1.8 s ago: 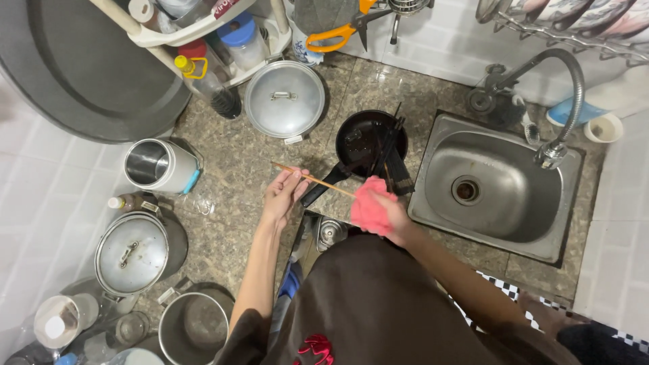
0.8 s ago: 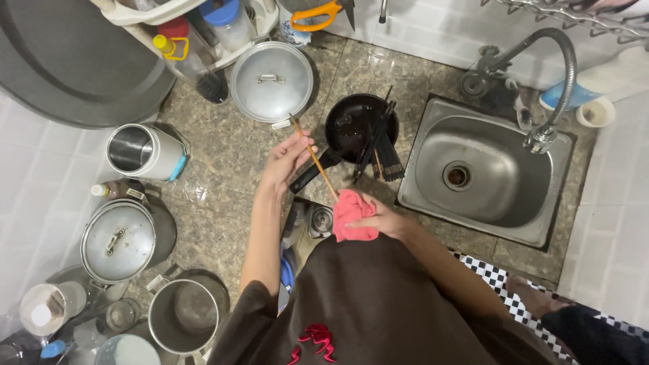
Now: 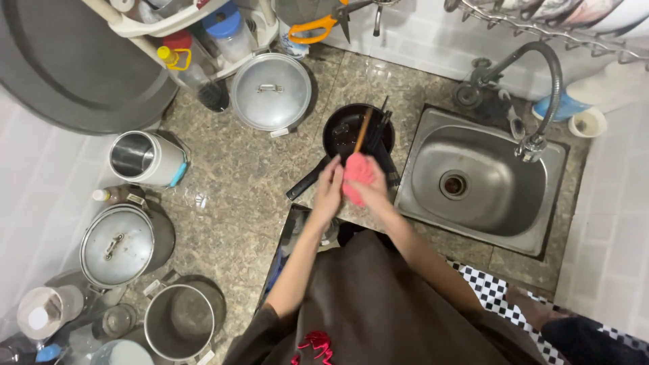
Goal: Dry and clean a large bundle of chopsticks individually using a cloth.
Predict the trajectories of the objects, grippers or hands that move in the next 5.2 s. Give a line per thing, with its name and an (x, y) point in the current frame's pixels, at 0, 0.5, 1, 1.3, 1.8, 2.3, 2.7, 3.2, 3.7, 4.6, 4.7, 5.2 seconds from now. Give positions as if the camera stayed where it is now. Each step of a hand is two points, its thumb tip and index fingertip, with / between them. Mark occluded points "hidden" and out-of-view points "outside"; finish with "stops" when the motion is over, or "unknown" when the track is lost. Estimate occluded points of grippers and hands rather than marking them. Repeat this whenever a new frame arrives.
pink cloth: (357, 177) (361, 174) (386, 159) (377, 160) (400, 151) (395, 150) (384, 169) (386, 163) (371, 163) (366, 189) (366, 184) (394, 169)
light brown wooden chopstick: (359, 145) (360, 159) (358, 181) (358, 177) (362, 180) (364, 186) (328, 183) (360, 200) (332, 180) (326, 204) (323, 211) (324, 141)
left hand: (343, 172)/(341, 158) (335, 202)/(333, 188) (328, 214)/(336, 208) (347, 201)/(347, 221) (351, 210)/(343, 232) (346, 213)/(334, 234) (303, 195)/(291, 200) (342, 225)/(332, 246) (320, 194)/(318, 190) (346, 202)/(345, 196) (349, 200)/(348, 195) (307, 134)/(303, 129)
right hand: (345, 185)/(350, 163) (351, 170)/(356, 155) (376, 158)/(383, 136) (369, 157)/(378, 137) (392, 144)/(398, 133) (400, 141)/(392, 134) (376, 171)/(371, 159) (383, 158)/(377, 147) (358, 164)/(363, 152) (359, 190)/(350, 182) (363, 190)/(352, 176) (390, 160)/(388, 157)

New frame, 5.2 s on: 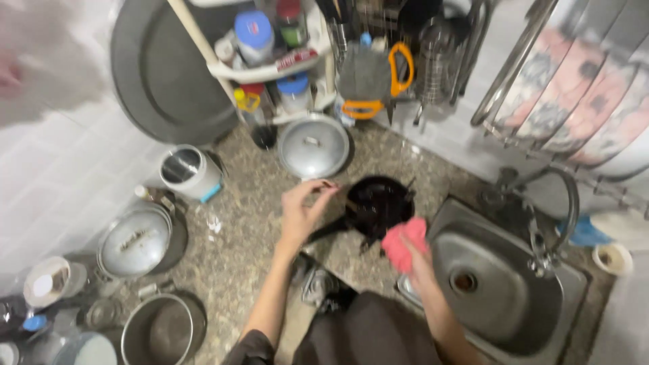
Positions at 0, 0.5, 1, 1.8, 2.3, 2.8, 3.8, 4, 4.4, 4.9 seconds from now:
pink cloth: (405, 244) (393, 252) (396, 259) (417, 270) (417, 275) (412, 229) (432, 212) (420, 227) (407, 261) (403, 256)
light brown wooden chopstick: (345, 200) outside (328, 3) hidden hidden hidden hidden hidden hidden hidden
black chopstick: hidden hidden hidden hidden (382, 216) (402, 227) (398, 236) (377, 243) (360, 260) (380, 265)
left hand: (332, 190)/(330, 185) outside (341, 43)/(314, 44) (382, 231)/(376, 225) (375, 226)/(371, 226) (389, 249)/(387, 255) (378, 260)/(374, 265) (354, 254)/(349, 255) (328, 255)/(323, 261) (347, 260)/(346, 264)
right hand: (402, 235)/(401, 231) (389, 245)/(390, 238) (389, 255)/(392, 245) (409, 266)/(415, 255) (411, 268)/(416, 259) (411, 225)/(402, 217) (427, 206)/(418, 199) (415, 226)/(421, 211) (396, 273)/(393, 252) (408, 247)/(390, 248)

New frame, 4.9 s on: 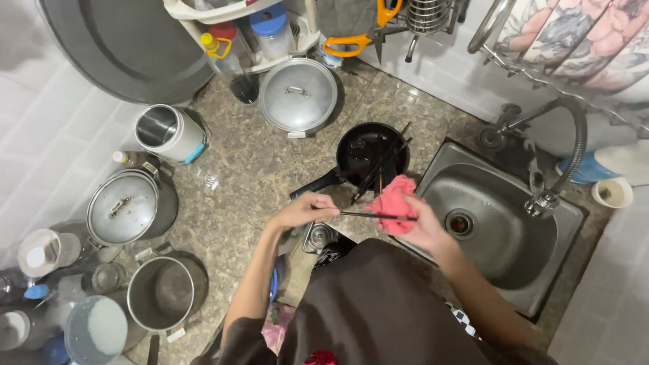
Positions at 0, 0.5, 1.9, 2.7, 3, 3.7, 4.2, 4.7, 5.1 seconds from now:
pink cloth: (394, 205) (371, 215) (451, 141) (399, 170) (430, 158) (405, 176) (405, 204) (421, 203) (412, 202)
black chopstick: (371, 215) (363, 210) (369, 215) (388, 199) (389, 198) (352, 190) (347, 203) (359, 197) (351, 183)
left hand: (337, 213)/(335, 216) (350, 193)/(346, 164) (354, 225)/(361, 235) (373, 208)/(380, 209) (365, 218)/(369, 217) (323, 208)/(331, 204) (310, 210)/(320, 213) (323, 204)/(333, 209) (325, 177)/(333, 183)
right hand: (400, 196)/(382, 197) (362, 226)/(358, 204) (443, 132)/(454, 127) (398, 174)/(397, 156) (431, 150)/(422, 151) (402, 185)/(410, 151) (405, 199)/(403, 184) (420, 186)/(412, 178) (408, 199)/(412, 179)

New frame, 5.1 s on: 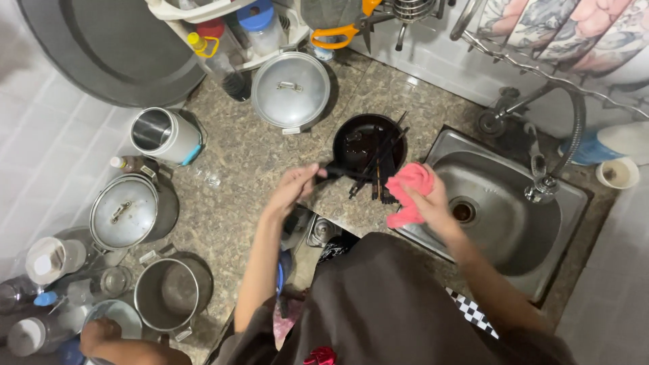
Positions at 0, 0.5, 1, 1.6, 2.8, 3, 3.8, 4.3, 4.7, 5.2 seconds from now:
pink cloth: (410, 193) (382, 210) (408, 164) (380, 200) (402, 165) (416, 161) (375, 204) (368, 209) (384, 170) (398, 152)
black chopstick: (347, 176) (363, 141) (388, 186) (362, 207) (406, 181) (405, 187) (363, 213) (371, 220) (346, 158) (381, 173)
left hand: (320, 171)/(329, 177) (362, 166)/(364, 160) (363, 205)/(371, 205) (344, 206)/(345, 200) (383, 202)/(382, 196) (380, 207)/(377, 203) (363, 218)/(359, 205) (342, 197)/(339, 183) (347, 192)/(353, 201) (375, 195)/(375, 212)
right hand: (405, 189)/(409, 169) (383, 205)/(384, 188) (416, 149)/(402, 141) (377, 188)/(373, 183) (429, 151)/(395, 158) (441, 144)/(410, 153) (372, 200)/(369, 183) (376, 189)/(354, 192) (393, 176)/(383, 153) (393, 149)/(393, 129)

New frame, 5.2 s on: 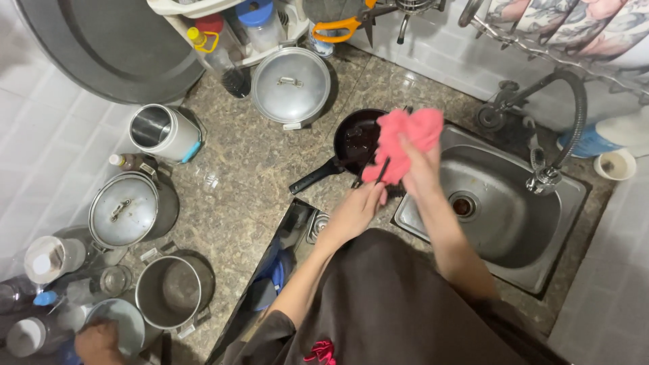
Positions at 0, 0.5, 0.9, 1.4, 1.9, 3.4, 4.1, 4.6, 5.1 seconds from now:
pink cloth: (404, 141) (408, 144) (380, 170) (380, 189) (393, 188) (411, 153) (411, 187) (410, 194) (418, 189)
black chopstick: (386, 162) (390, 166) (379, 185) (366, 171) (353, 159) (341, 155) outside hidden hidden
left hand: (381, 184)/(381, 202) (382, 189)/(387, 211) (351, 162)/(351, 160) (330, 131)/(339, 121) (321, 129)/(324, 120) (323, 170)/(323, 160) outside outside (349, 133)/(344, 129)
right hand: (398, 138)/(398, 119) (410, 138)/(399, 120) (378, 178)/(382, 155) (372, 179)/(367, 158) (383, 183)/(384, 163) (403, 151)/(418, 135) (406, 181)/(414, 165) (405, 187)/(412, 174) (435, 178)/(419, 174)

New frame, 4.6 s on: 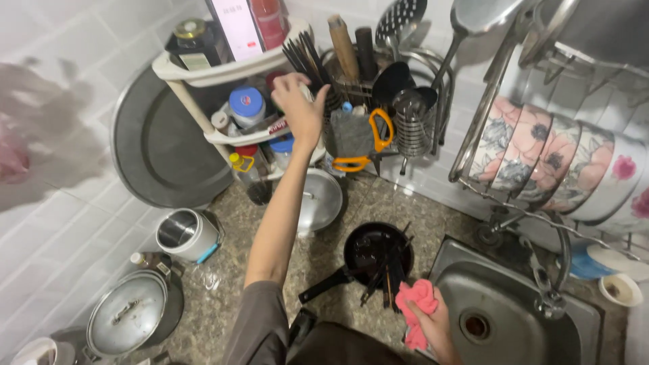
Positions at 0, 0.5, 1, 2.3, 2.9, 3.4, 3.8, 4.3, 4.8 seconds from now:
pink cloth: (417, 309) (425, 305) (440, 321) (414, 265) (428, 284) (450, 253) (418, 268) (425, 291) (426, 294)
black chopstick: hidden hidden (378, 268) (405, 277) (370, 289) (405, 293) (406, 275) (367, 304) (381, 315)
left hand: (323, 88)/(303, 85) (356, 246)/(352, 241) (382, 294)/(372, 279) (385, 308)/(387, 304) (348, 289)/(349, 289) (376, 312)/(386, 313) (380, 302)/(388, 307) (346, 307)/(349, 305) (352, 326)/(361, 333)
right hand: (411, 301)/(417, 288) (440, 294)/(424, 288) (439, 328)/(439, 311) (414, 265)/(415, 251) (425, 287)/(425, 267) (452, 250)/(447, 243) (422, 266)/(419, 254) (422, 290)/(424, 270) (421, 307)/(421, 281)

